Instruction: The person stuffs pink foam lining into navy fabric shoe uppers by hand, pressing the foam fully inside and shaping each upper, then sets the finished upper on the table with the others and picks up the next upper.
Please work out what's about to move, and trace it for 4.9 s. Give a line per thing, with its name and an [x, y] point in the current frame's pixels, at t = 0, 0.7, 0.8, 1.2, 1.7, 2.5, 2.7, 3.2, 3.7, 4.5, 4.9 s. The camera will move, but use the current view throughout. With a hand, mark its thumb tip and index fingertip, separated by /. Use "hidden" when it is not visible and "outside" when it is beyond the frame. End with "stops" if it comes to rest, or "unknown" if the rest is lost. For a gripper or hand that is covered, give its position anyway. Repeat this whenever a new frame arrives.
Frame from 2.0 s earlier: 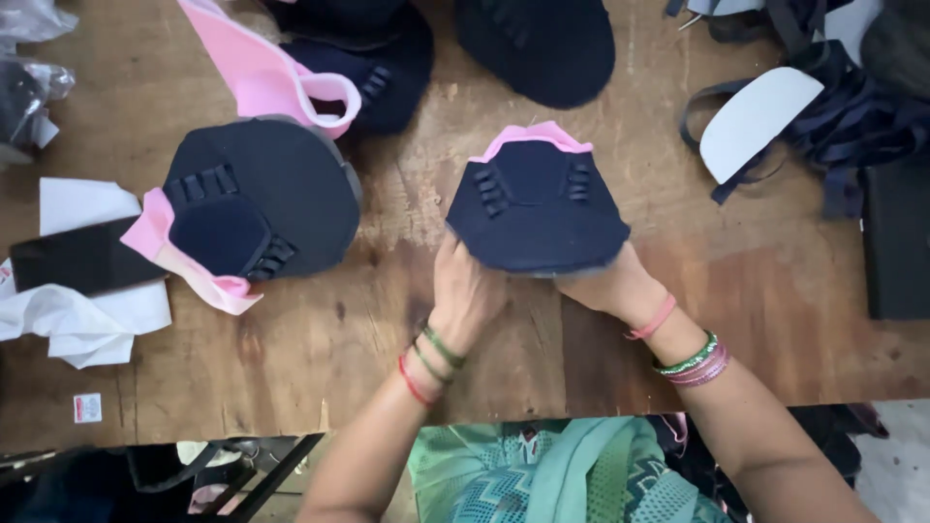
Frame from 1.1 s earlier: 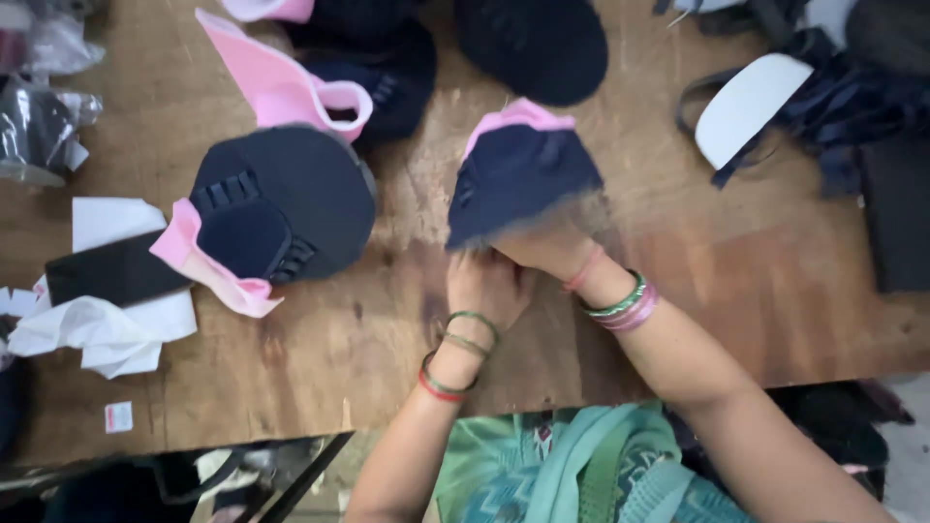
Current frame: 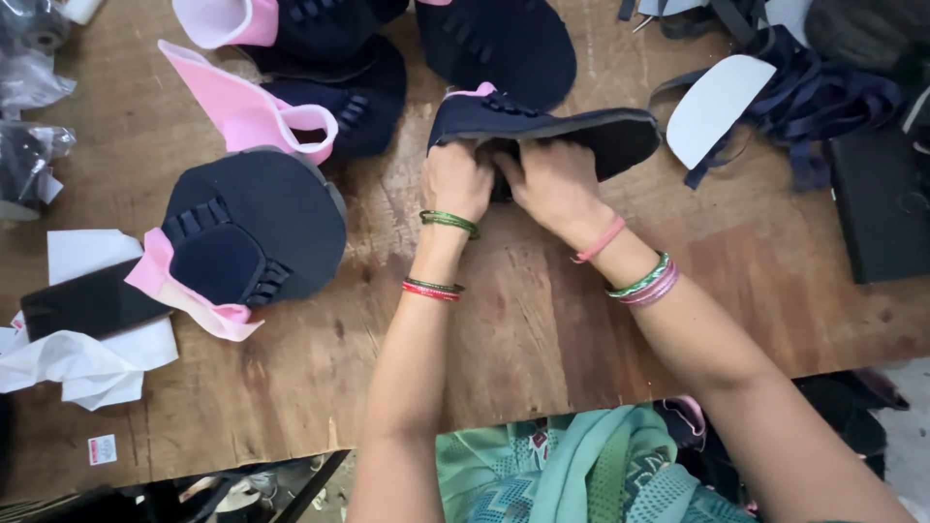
navy shoe upper with pink foam lining: [538, 131] [542, 129] [546, 126] [549, 133] [566, 121] [576, 147] [574, 149] [555, 198] [556, 198] [555, 199] [567, 165]
left hand: [480, 148]/[484, 140] [501, 147]/[506, 127] [500, 150]/[504, 134] [499, 158]/[503, 140] [516, 200]/[516, 173] [508, 187]/[508, 174] [508, 172]/[513, 170] [513, 254]/[502, 213] [537, 263]/[522, 221] [507, 239]/[513, 213] [571, 235]/[558, 177]
right hand: [499, 157]/[522, 150] [514, 177]/[525, 171] [521, 163]/[525, 160] [519, 164]/[523, 156] [503, 151]/[488, 133] [516, 190]/[507, 142] [525, 176]/[520, 151] [529, 283]/[518, 220] [549, 253]/[534, 225] [527, 249]/[507, 213] [573, 235]/[568, 223]

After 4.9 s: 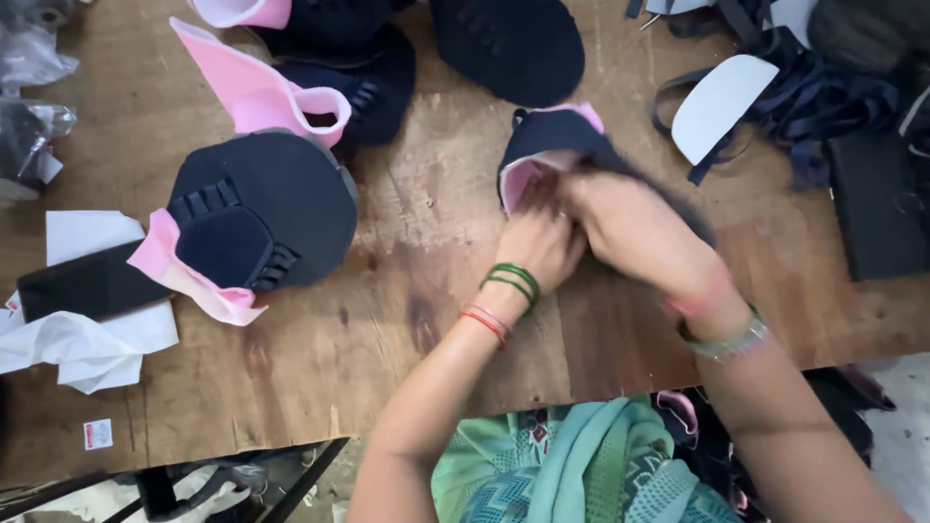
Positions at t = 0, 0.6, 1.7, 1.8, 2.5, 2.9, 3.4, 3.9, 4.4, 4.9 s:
navy shoe upper with pink foam lining: [574, 157] [573, 146] [555, 156] [567, 148] [498, 135] [470, 162] [490, 162] [507, 138] [494, 130] [512, 186]
left hand: [576, 227]/[564, 169] [528, 176]/[534, 162] [548, 258]/[512, 209] [546, 266]/[511, 219] [516, 219]/[522, 206] [496, 169]/[509, 151] [537, 172]/[536, 155] [533, 164]/[550, 147] [513, 142]/[519, 123] [515, 207]/[517, 193]
right hand: [579, 226]/[575, 214] [555, 164]/[540, 144] [549, 190]/[540, 178] [524, 168]/[526, 164] [489, 209]/[480, 185] [501, 188]/[477, 159] [505, 182]/[496, 163] [522, 152]/[511, 132] [550, 158]/[533, 139] [530, 257]/[534, 184]

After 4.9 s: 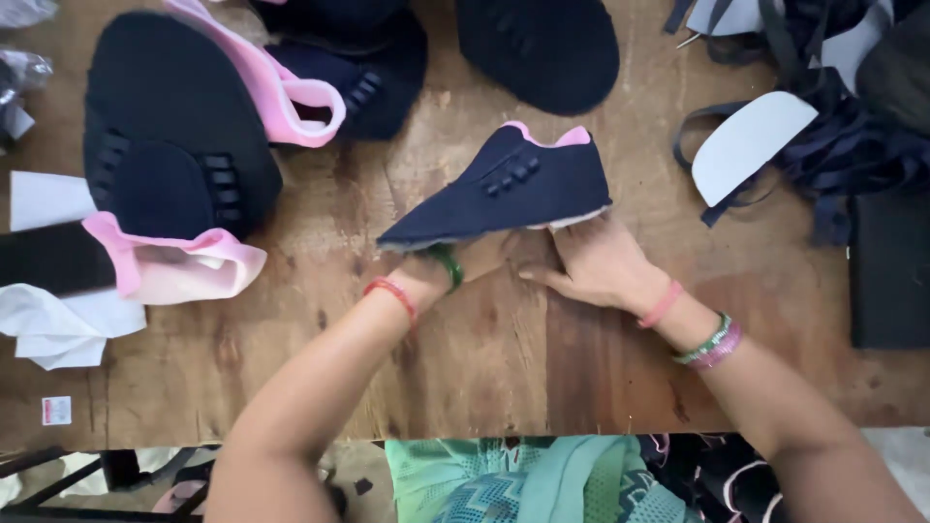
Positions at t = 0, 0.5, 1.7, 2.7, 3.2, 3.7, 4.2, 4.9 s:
navy shoe upper with pink foam lining: [511, 186] [544, 144] [520, 147] [497, 177] [497, 164] [494, 176] [529, 188] [547, 177]
left hand: [512, 208]/[515, 193] [519, 248]/[526, 209] [578, 204]/[582, 198] [508, 195]/[524, 162] [499, 218]/[515, 162] [544, 237]/[544, 185] [564, 252]/[544, 219] [536, 280]/[532, 270]
right hand: [522, 263]/[535, 188] [543, 183]/[543, 169] [515, 202]/[513, 161] [548, 222]/[523, 184] [508, 262]/[523, 184] [536, 258]/[538, 243] [559, 265]/[556, 235] [531, 228]/[524, 198]

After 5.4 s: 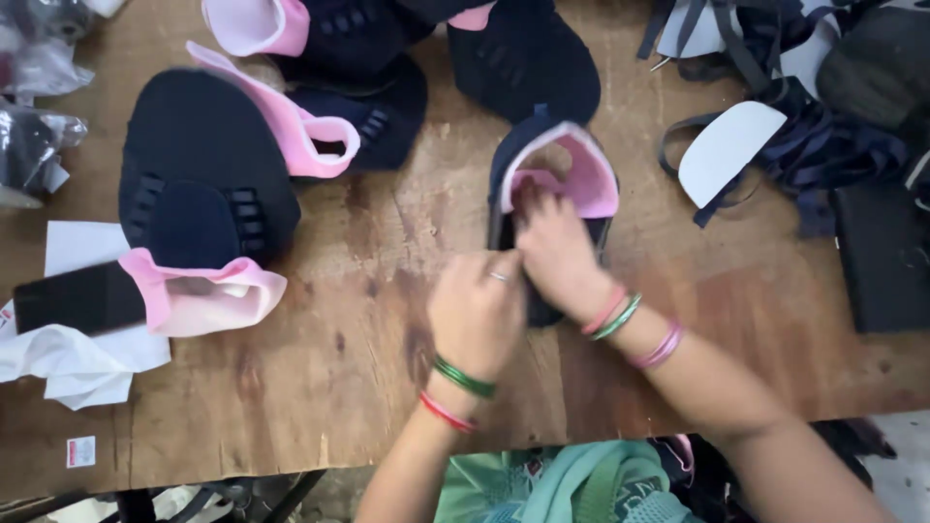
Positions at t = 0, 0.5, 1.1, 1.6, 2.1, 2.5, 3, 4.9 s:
navy shoe upper with pink foam lining: [552, 200] [535, 211] [532, 215] [530, 217] [531, 208] [523, 209] [543, 219] hidden
left hand: [510, 274]/[521, 253] [515, 210]/[515, 187] [505, 227]/[498, 177] [517, 259]/[504, 196] [521, 256]/[513, 192] [535, 213]/[548, 187] [540, 206]/[549, 179] [475, 360]/[455, 312]
right hand: [529, 234]/[513, 200] [546, 213]/[525, 174] [531, 223]/[512, 191] [545, 247]/[520, 205] [535, 248]/[521, 203] [539, 264]/[531, 241] [581, 212]/[569, 176] [762, 349]/[753, 307]

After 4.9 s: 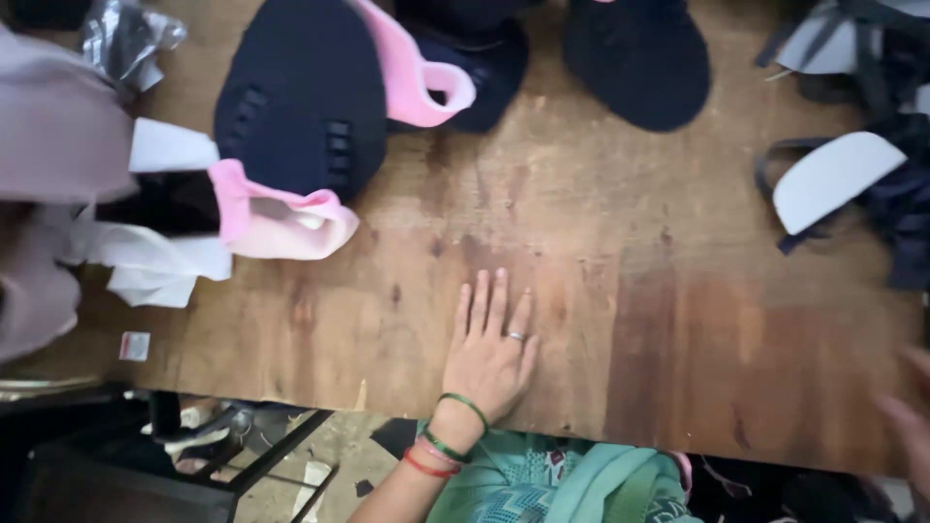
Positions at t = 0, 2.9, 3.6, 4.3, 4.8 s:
navy shoe upper with pink foam lining: [301, 123] [764, 151] [623, 193] [630, 216] [634, 217]
left hand: [536, 341]/[524, 290] [630, 333]/[656, 329] [642, 229]/[648, 221] [638, 236]/[631, 237] [661, 252]/[662, 243]
right hand: [847, 389]/[844, 344] [756, 260]/[767, 232] [646, 320]/[672, 309] [624, 317]/[622, 290] [605, 311]/[613, 279]

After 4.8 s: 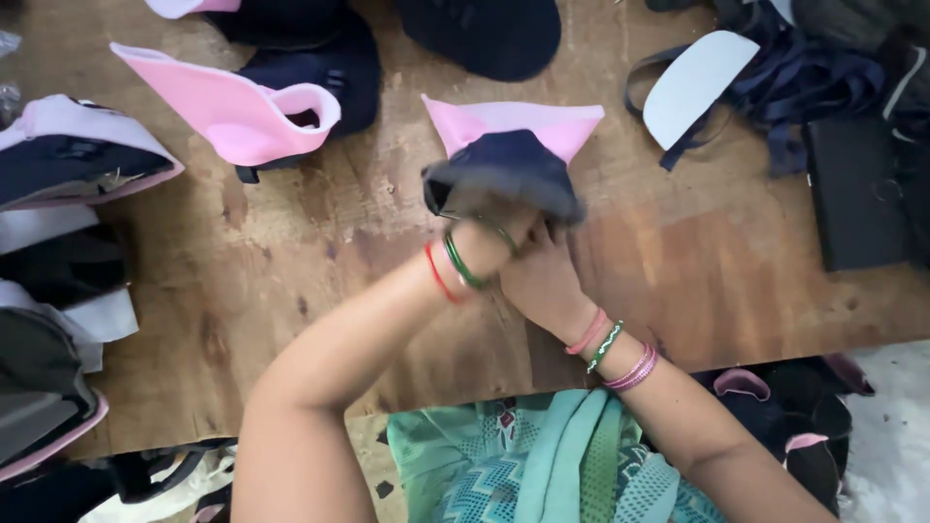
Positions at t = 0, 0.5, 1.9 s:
navy shoe upper with pink foam lining: [506, 167] [507, 148] [510, 230]
left hand: [539, 194]/[540, 185] [533, 164]/[529, 156] [532, 283]/[538, 252]
right hand: [496, 265]/[497, 232] [491, 249]/[485, 205] [542, 96]/[519, 122]

